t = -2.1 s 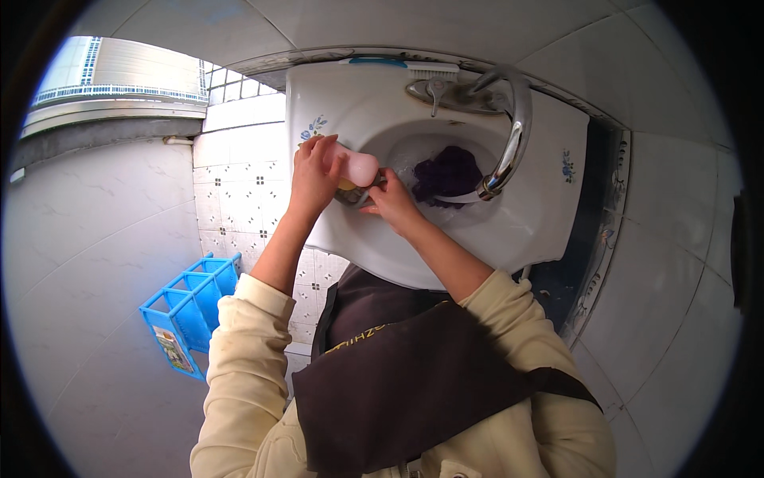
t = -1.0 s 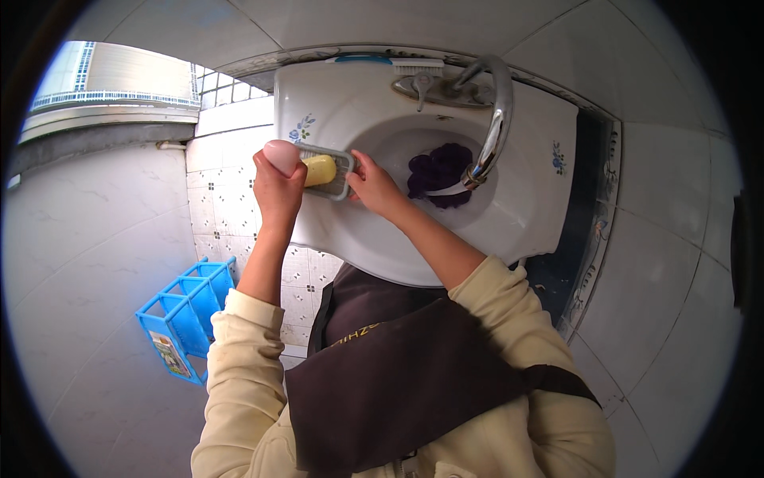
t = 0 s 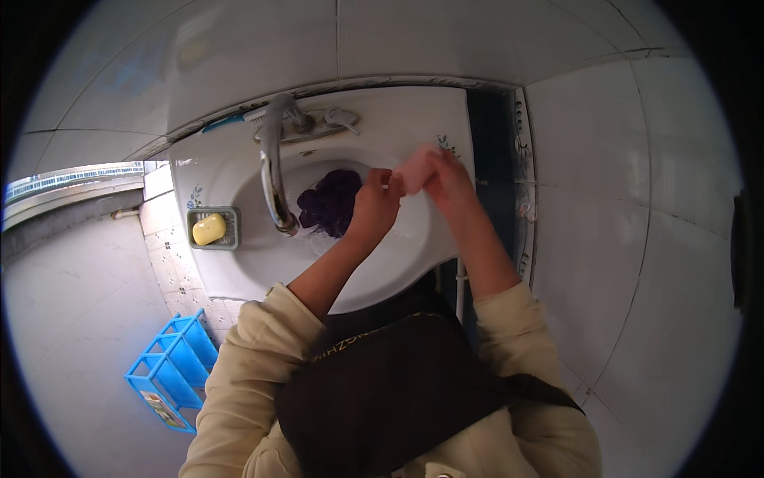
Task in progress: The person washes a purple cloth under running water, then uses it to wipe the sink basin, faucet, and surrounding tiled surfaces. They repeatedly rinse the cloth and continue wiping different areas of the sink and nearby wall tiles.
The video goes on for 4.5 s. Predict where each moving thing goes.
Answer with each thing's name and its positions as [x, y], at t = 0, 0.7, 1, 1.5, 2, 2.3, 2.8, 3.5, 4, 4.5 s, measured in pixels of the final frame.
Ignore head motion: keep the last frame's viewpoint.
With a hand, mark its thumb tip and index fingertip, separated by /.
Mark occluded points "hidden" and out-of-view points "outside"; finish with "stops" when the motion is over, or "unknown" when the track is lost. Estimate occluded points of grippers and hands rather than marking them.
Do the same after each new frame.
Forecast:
pink soap bar: [417, 171] [425, 109] stops
teal and white scrub brush: [241, 117] [241, 117] [241, 117] [241, 117] [241, 117] [241, 117] [247, 130] [178, 187] [184, 188] [164, 209]
purple cloth: [331, 201] [331, 201] [331, 201] [331, 201] [331, 201] [329, 202] [292, 206] [227, 139] [299, 212] [222, 140]
left hand: [397, 178]/[390, 177] [374, 161]/[380, 159] [379, 162]/[387, 160] [309, 208]/[314, 209] [284, 196]/[294, 198] [241, 158]/[239, 147] [225, 147]/[227, 143] [181, 213]/[180, 210] [188, 214]/[185, 211] [175, 230]/[173, 232]
right hand: [427, 154]/[421, 148] [443, 121]/[448, 112] [431, 140]/[433, 133] [365, 155]/[370, 132] [347, 164]/[357, 128] [345, 213]/[350, 185] [306, 214]/[313, 190] [238, 163]/[229, 140] [306, 208]/[310, 184] [233, 174]/[224, 145]

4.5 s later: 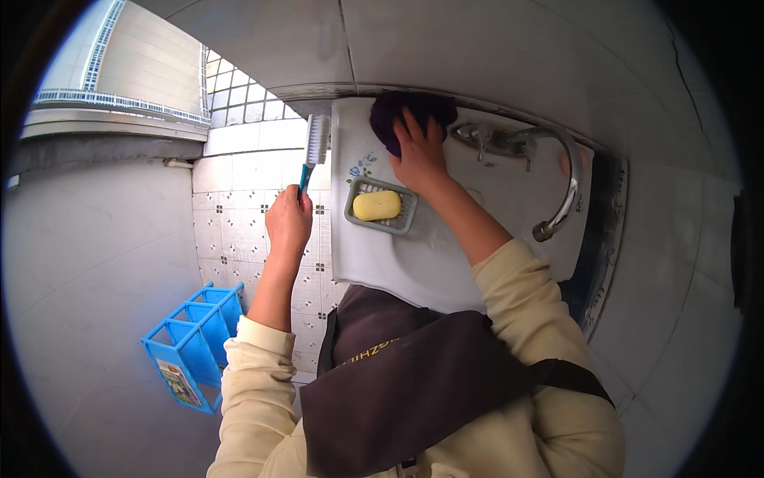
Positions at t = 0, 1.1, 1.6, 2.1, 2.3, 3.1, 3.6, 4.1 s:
teal and white scrub brush: [309, 164] [326, 154] [359, 151] [354, 152] [352, 151] [341, 156] [309, 161] [409, 123]
purple cloth: [409, 117] [449, 177] [459, 193] [443, 120] [440, 124] [458, 171] [386, 118] [445, 158]
left hand: [305, 193]/[298, 194] [319, 185]/[314, 185] [344, 181]/[337, 181] [342, 184]/[336, 183] [341, 184]/[335, 182] [335, 187]/[327, 189] [308, 191]/[301, 194] [376, 143]/[376, 135]
right hand: [396, 154]/[395, 122] [456, 208]/[453, 188] [457, 189]/[465, 172] [411, 140]/[426, 116] [416, 154]/[420, 132] [454, 174]/[463, 162] [353, 143]/[340, 125] [446, 200]/[435, 191]

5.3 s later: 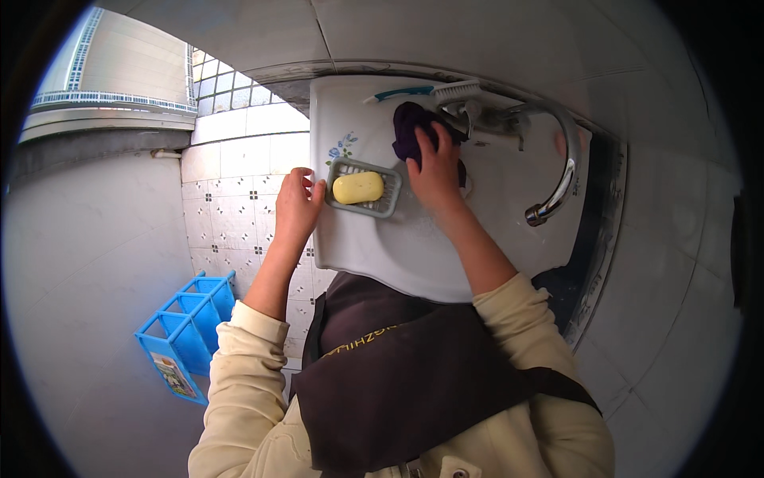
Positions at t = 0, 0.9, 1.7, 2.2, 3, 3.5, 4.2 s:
gray soap dish with yellow soap: [363, 188] [288, 195] [307, 161] [340, 155] [303, 162] [304, 159] [283, 160]
purple cloth: [421, 130] [354, 122] [389, 211] [433, 193] [419, 105] [424, 103] [421, 112]
left hand: [323, 183]/[309, 173] [263, 213]/[264, 214] [279, 174]/[276, 178] [306, 164]/[300, 170] [274, 180]/[272, 184] [276, 177]/[275, 183] [260, 180]/[259, 184]
right hand: [415, 158]/[421, 129] [330, 139]/[323, 119] [390, 249]/[373, 238] [430, 203]/[434, 186] [419, 121]/[412, 97] [412, 122]/[426, 100] [413, 149]/[409, 122]

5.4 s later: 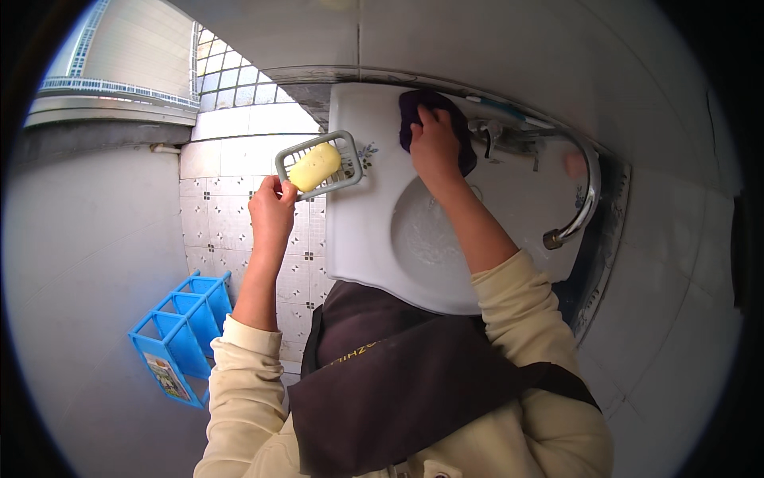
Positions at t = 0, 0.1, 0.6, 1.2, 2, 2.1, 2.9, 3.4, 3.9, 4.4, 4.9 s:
gray soap dish with yellow soap: [319, 166] [307, 171] [283, 188] [297, 177] [389, 120] stops
purple cloth: [437, 124] [412, 120] [386, 107] [396, 121] [372, 204] [371, 183] [365, 188] [391, 199] [373, 233] [362, 220] [372, 191]
left hand: [286, 182]/[285, 186] [278, 188]/[278, 192] [260, 209]/[259, 210] [271, 195]/[269, 196] [354, 116]/[343, 117] [344, 121]/[339, 123] [293, 226]/[323, 218] [330, 259]/[321, 251] [383, 244]/[371, 232] [299, 217]/[302, 217] [325, 152]/[334, 147]
right hand: [413, 124]/[420, 107] [386, 125]/[386, 110] [321, 123]/[317, 107] [375, 142]/[368, 121] [372, 237]/[363, 216] [363, 211]/[358, 184] [318, 233]/[319, 223] [384, 224]/[384, 203] [383, 232]/[389, 214] [422, 246]/[425, 221] [386, 240]/[401, 207]

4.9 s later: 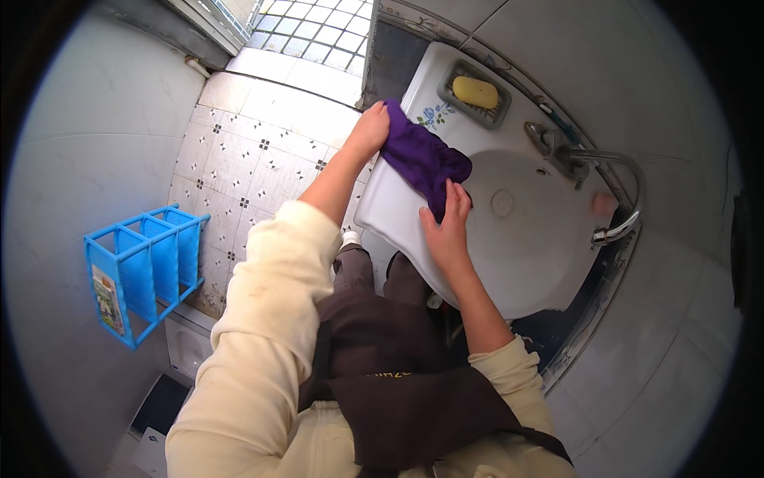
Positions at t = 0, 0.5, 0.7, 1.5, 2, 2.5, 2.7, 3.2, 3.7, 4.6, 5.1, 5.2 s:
purple cloth: [423, 158] [416, 178] [403, 193] [442, 258] [507, 288] [460, 272] [495, 281] [473, 210] [509, 220] [528, 244] stops
left hand: [388, 105]/[395, 107] [368, 162]/[374, 172] [354, 207]/[364, 204] [430, 276]/[437, 263] [488, 320]/[489, 317] [419, 274]/[413, 263] [455, 277]/[446, 269] [452, 224]/[440, 213] [456, 235]/[448, 223] [471, 253]/[467, 245] [467, 248]/[460, 245] [467, 250]/[460, 247]
right hand: [424, 209]/[450, 181] [417, 189]/[451, 164] [414, 209]/[436, 180] [447, 282]/[452, 258] [527, 289]/[528, 275] [464, 322]/[461, 312] [519, 309]/[519, 305] [473, 237]/[474, 223] [558, 238]/[554, 231] [515, 307]/[523, 295] [565, 310]/[573, 298] [543, 311]/[552, 300]

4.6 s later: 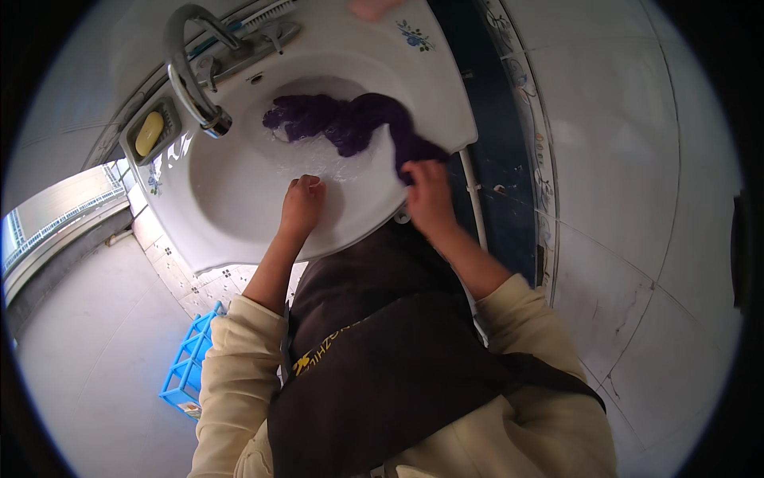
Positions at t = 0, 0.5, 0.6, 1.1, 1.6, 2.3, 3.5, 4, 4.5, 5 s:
purple cloth: [356, 122] [357, 120] [369, 113] [322, 133] [330, 118] [281, 171] [207, 241] [218, 247] [219, 256] [233, 252]
left hand: [319, 185]/[315, 180] [306, 188]/[303, 189] [306, 191]/[304, 192] [300, 200]/[298, 198] [273, 214]/[278, 212] [236, 185]/[279, 173] [163, 245]/[185, 228] [182, 249]/[203, 234] [182, 258]/[201, 241] [197, 242]/[217, 228]
right hand: [413, 187]/[405, 170] [488, 134]/[478, 115] [465, 158]/[459, 138] [423, 168]/[417, 153] [367, 124]/[372, 107] [258, 250]/[246, 240] [369, 147]/[356, 122] [331, 136]/[323, 125] [309, 135]/[305, 124] [307, 197]/[283, 163]

